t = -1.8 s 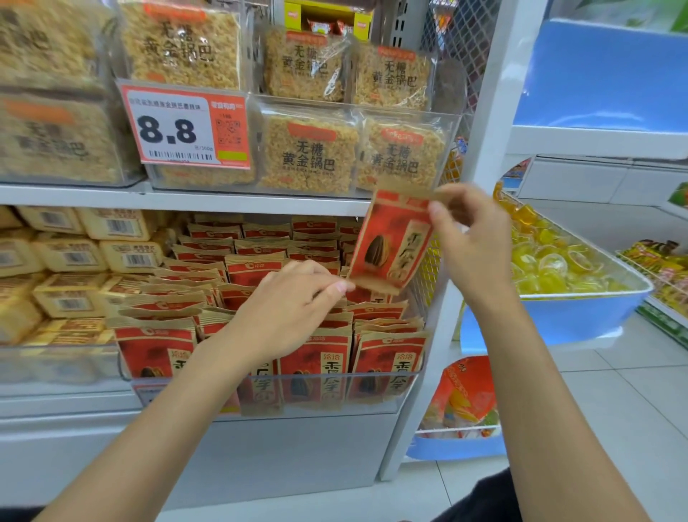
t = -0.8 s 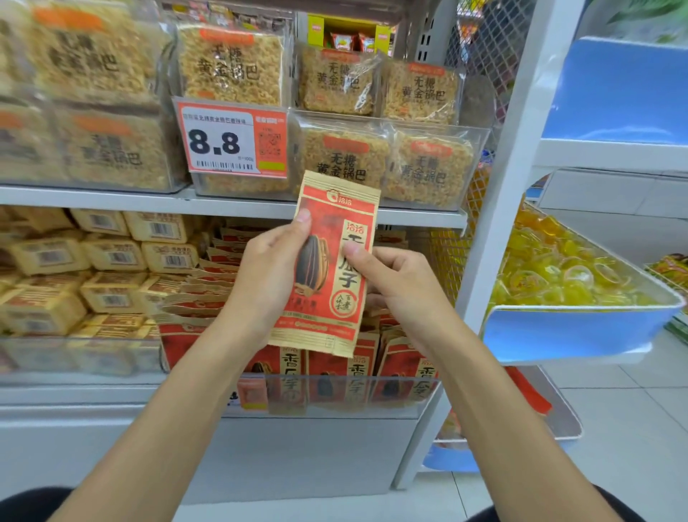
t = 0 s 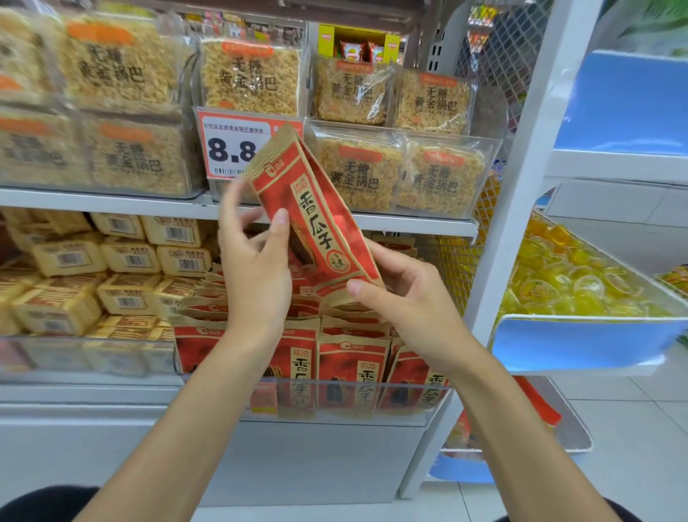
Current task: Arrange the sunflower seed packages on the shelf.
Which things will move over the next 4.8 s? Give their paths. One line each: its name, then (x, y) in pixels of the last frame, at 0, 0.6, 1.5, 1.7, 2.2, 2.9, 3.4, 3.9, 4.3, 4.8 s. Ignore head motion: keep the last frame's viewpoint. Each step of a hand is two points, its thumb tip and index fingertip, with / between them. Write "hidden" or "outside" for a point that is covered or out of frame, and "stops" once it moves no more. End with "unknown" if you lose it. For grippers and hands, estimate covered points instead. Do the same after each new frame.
red and tan sunflower seed packet: (314, 219) (346, 248) (404, 242) (419, 242) (442, 278) (410, 322) (411, 316) (411, 316) hidden hidden
red and tan sunflower seed packet: hidden hidden hidden hidden hidden (403, 301) (408, 297) (454, 235) (376, 269) (369, 254)
left hand: (281, 203)/(250, 172) (325, 214)/(341, 206) (394, 245)/(401, 260) (405, 260)/(391, 237) (372, 255)/(394, 255) (385, 256)/(404, 287) (396, 278)/(404, 304) (358, 239)/(383, 254) (360, 234)/(377, 270) (340, 223)/(368, 251)
right hand: (346, 286)/(338, 236) (344, 308)/(361, 257) (439, 199)/(405, 201) (434, 222)/(437, 191) (449, 255)/(453, 245) (424, 310)/(411, 310) (422, 291)/(416, 280) (504, 192)/(500, 184) (423, 215)/(417, 227) (384, 237)/(379, 234)

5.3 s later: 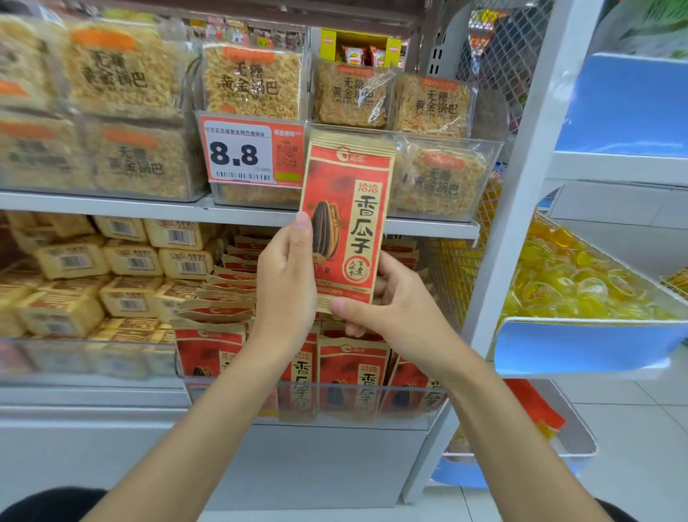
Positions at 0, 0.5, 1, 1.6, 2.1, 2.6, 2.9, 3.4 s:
red and tan sunflower seed packet: (344, 224) (342, 246) (364, 272) (395, 250) (466, 231) (440, 267) (447, 272) (407, 303)
left hand: (302, 216)/(333, 226) (333, 228)/(331, 208) (352, 252)/(366, 230) (361, 250)/(410, 270) (386, 263)/(385, 234) (368, 289)/(388, 297) (368, 286)/(386, 293) (377, 279)/(394, 269)
right hand: (331, 305)/(335, 262) (344, 283)/(364, 214) (387, 249)/(388, 238) (445, 211)/(427, 212) (480, 224)/(485, 209) (460, 257)/(451, 241) (467, 261)/(459, 248) (421, 299)/(406, 296)

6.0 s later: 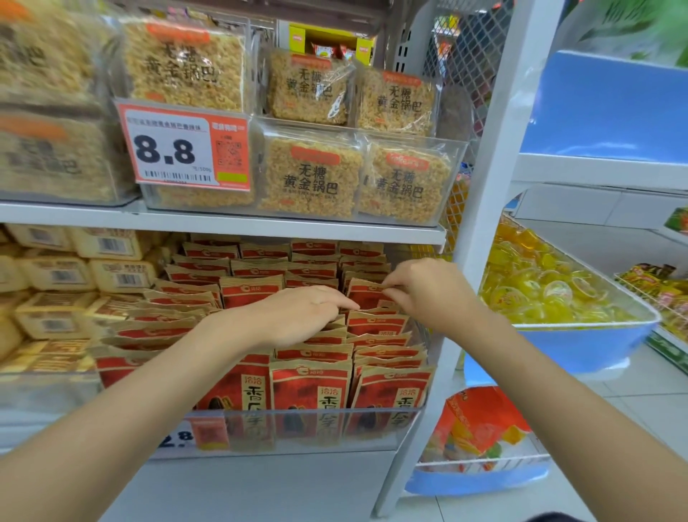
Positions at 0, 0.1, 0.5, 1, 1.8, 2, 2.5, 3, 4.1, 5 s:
red and tan sunflower seed packet: (371, 294) (380, 291) (414, 234) (299, 264) (285, 267) (278, 255) (262, 267) (298, 317) (349, 259) (370, 291)
right hand: (382, 286)/(379, 289) (395, 274)/(389, 274) (430, 199)/(424, 187) (359, 213)/(353, 252) (296, 293)/(305, 277) (284, 343)/(285, 296) (311, 341)/(285, 290) (336, 268)/(347, 223) (378, 239)/(382, 205) (399, 275)/(394, 278)

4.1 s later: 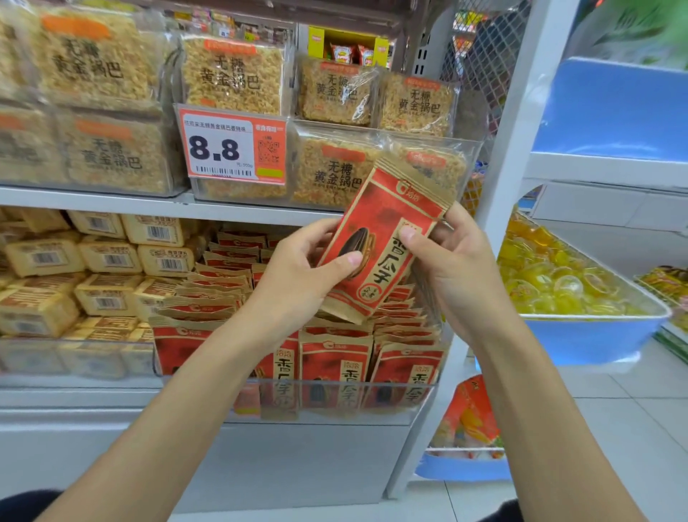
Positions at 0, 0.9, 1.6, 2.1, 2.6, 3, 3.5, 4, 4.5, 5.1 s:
red and tan sunflower seed packet: (382, 237) (392, 274) (382, 291) (385, 295) (385, 295) hidden hidden hidden hidden hidden
red and tan sunflower seed packet: hidden hidden hidden (382, 277) (394, 271) (398, 207) (348, 254) (343, 245) (338, 241) (327, 260)
left hand: (359, 253)/(363, 221) (361, 271)/(373, 274) (354, 268)/(380, 281) (370, 283)/(365, 293) (365, 280)/(369, 290) (333, 207)/(360, 229) (318, 234)/(338, 263) (313, 222)/(343, 253) (311, 219)/(311, 198) (326, 233)/(365, 259)
right hand: (399, 228)/(403, 198) (416, 264)/(411, 267) (399, 286)/(384, 290) (396, 273)/(391, 262) (418, 259)/(411, 251) (437, 159)/(426, 137) (359, 239)/(352, 253) (357, 242)/(346, 245) (327, 316)/(341, 216) (338, 272)/(332, 224)

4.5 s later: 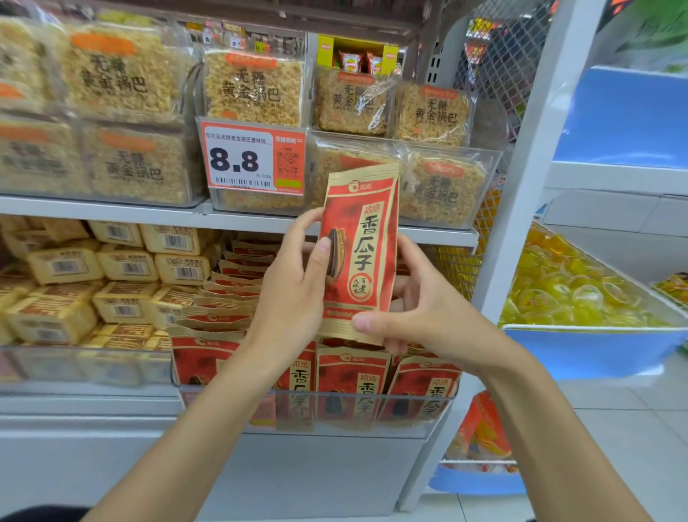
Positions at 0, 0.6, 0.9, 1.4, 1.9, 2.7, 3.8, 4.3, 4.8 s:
red and tan sunflower seed packet: (358, 253) (347, 272) (372, 285) (356, 279) (377, 294) (419, 279) (395, 293) stops
left hand: (331, 231)/(330, 209) (348, 245)/(384, 270) (339, 237)/(374, 260) (351, 258)/(383, 288) (362, 271)/(382, 285) (351, 278)/(378, 271) (370, 275)/(392, 265) unknown
right hand: (349, 329)/(361, 228) (358, 284)/(352, 236) (392, 254)/(378, 253) (411, 227)/(381, 224) (406, 243)/(419, 226) (445, 265)/(437, 263) (405, 280)/(404, 277) (402, 266)/(397, 257) (406, 266)/(401, 267)

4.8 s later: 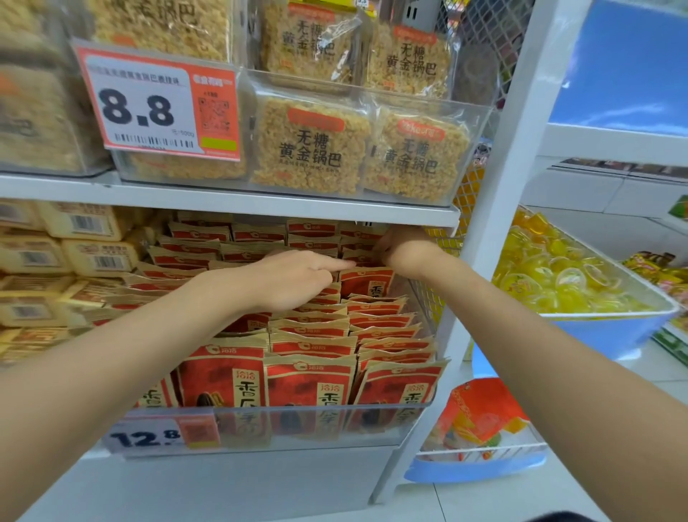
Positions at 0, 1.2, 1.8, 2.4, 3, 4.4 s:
red and tan sunflower seed packet: (363, 256) (378, 259) (333, 228) (330, 247) (296, 237) (312, 262)
left hand: (328, 270)/(359, 263) (323, 274)/(350, 280) (303, 208)/(321, 231) (285, 211)/(320, 245) (285, 205)/(322, 213) (283, 225)/(357, 243)
right hand: (379, 250)/(374, 251) (404, 242)/(392, 234) (378, 163)/(391, 160) (323, 240)/(322, 234) (320, 243)/(307, 188) (350, 244)/(332, 221)

